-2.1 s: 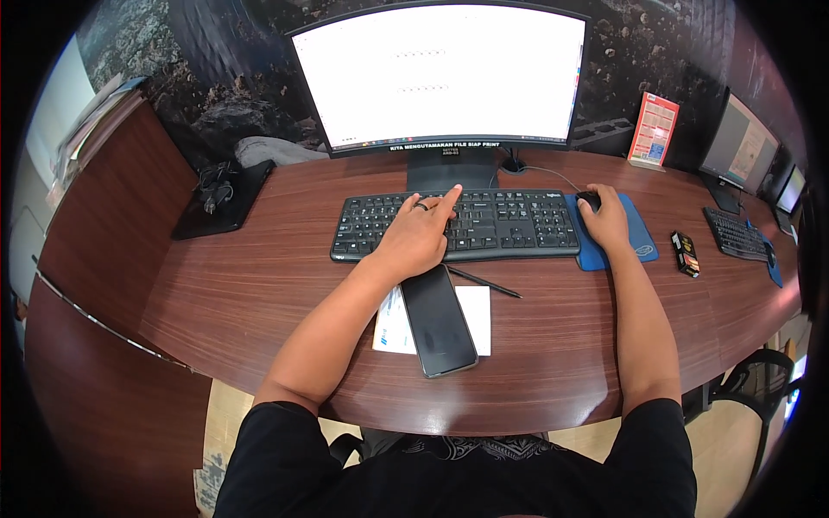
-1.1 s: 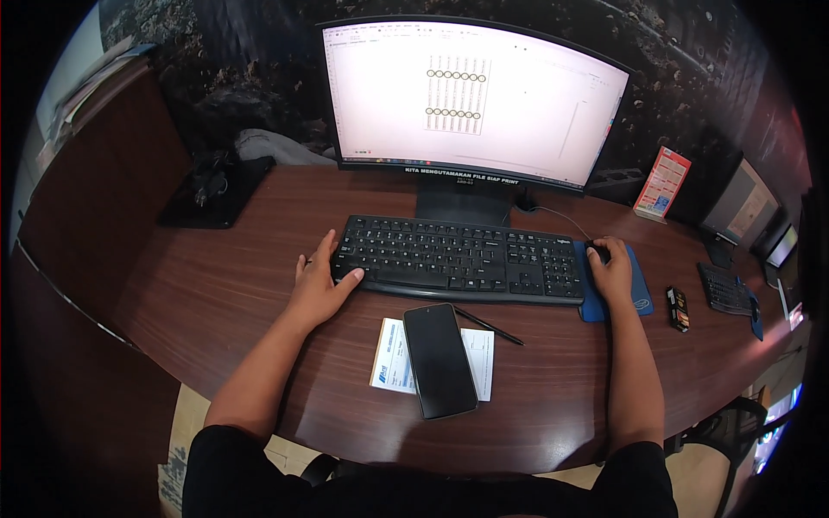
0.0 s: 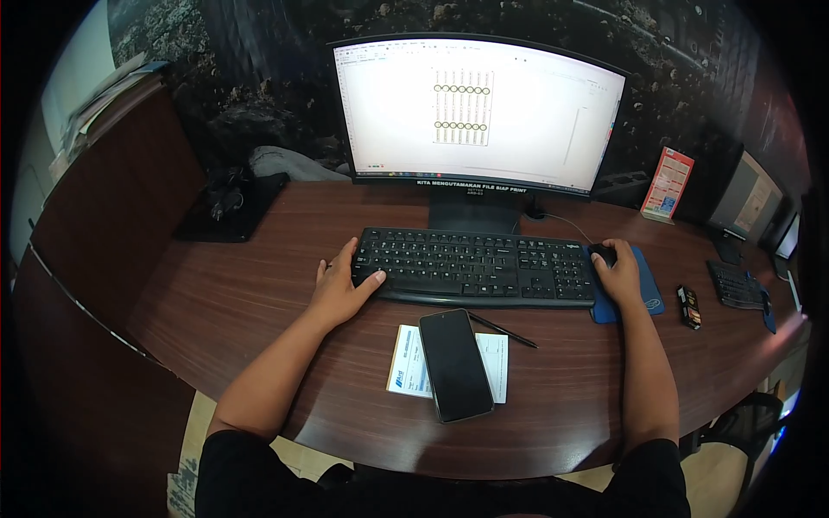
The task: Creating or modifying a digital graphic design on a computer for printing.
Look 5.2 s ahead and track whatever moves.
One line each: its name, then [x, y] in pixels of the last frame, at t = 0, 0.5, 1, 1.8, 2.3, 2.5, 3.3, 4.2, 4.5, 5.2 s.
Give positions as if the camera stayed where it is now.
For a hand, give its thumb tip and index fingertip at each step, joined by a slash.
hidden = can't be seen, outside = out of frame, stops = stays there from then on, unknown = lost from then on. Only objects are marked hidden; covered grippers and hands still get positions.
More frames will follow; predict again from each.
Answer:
left hand: [380, 276]/[352, 239] [384, 290]/[353, 244] [386, 291]/[355, 245] [381, 291]/[353, 247] [391, 274]/[357, 234] [400, 271]/[368, 231] [372, 266]/[350, 236] unknown

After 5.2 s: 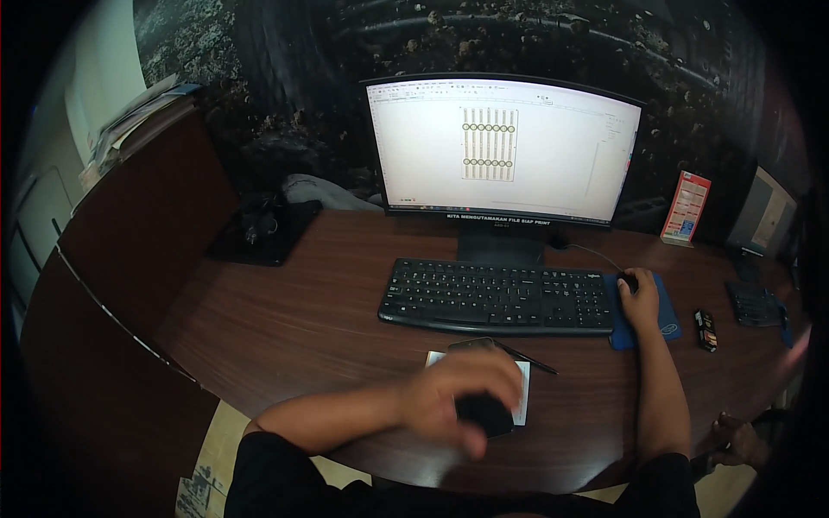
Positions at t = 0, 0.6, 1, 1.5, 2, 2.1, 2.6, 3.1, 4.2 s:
left hand: [484, 434]/[505, 397] outside outside outside/[488, 508] outside/[477, 501] outside/[470, 500] outside/[462, 513] outside unknown

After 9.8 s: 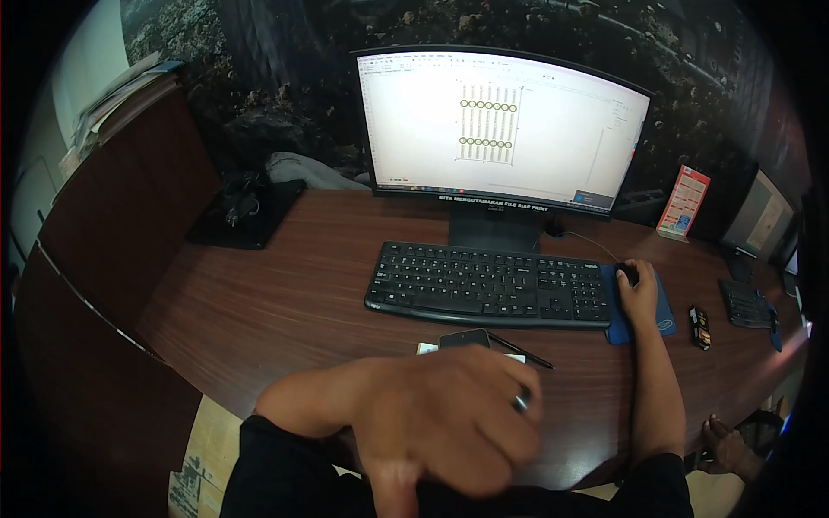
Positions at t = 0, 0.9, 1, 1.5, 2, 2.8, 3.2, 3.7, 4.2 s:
right hand: [624, 275]/[631, 265] [623, 278]/[627, 268] [622, 278]/[626, 269] [623, 278]/[627, 268] [621, 279]/[625, 270] [598, 296]/[592, 296] [602, 304]/[595, 304] [589, 300]/[581, 294] [611, 300]/[608, 272]

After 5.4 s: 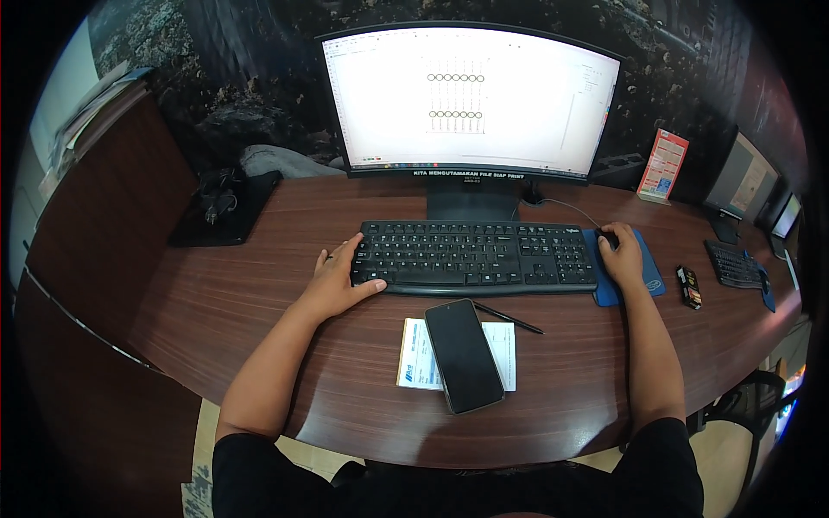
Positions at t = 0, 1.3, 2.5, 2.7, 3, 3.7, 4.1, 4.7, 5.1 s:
right hand: [603, 239]/[606, 229] [602, 242]/[604, 229] [603, 243]/[604, 228] [603, 243]/[604, 228] [601, 243]/[603, 228] [596, 252]/[594, 244] [586, 268]/[582, 268] [587, 266]/[583, 267] [584, 270]/[578, 252]

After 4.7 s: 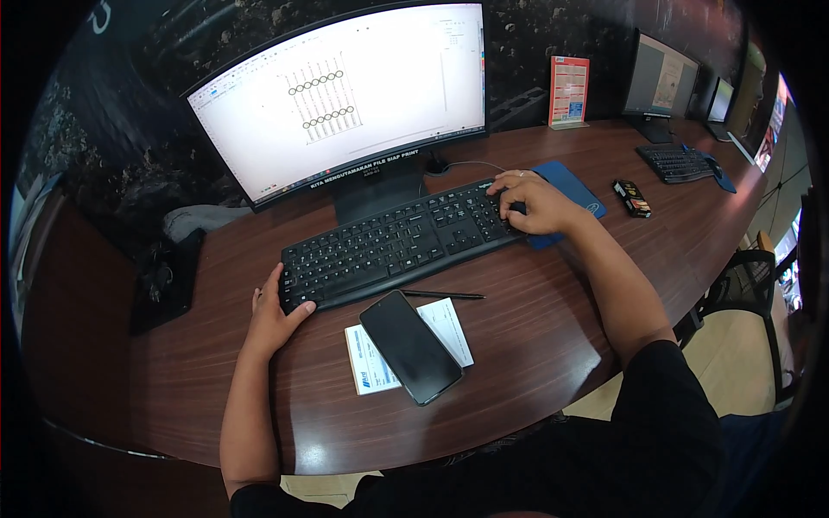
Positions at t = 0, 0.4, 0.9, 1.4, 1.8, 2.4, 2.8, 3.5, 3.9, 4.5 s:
right hand: [513, 215]/[510, 218] [511, 220]/[498, 205] [523, 212]/[508, 194] [522, 184]/[525, 168] [523, 186]/[522, 174] [524, 186]/[525, 168] [525, 185]/[527, 167] [527, 187]/[526, 169] [527, 186]/[525, 166] [526, 188]/[522, 174]

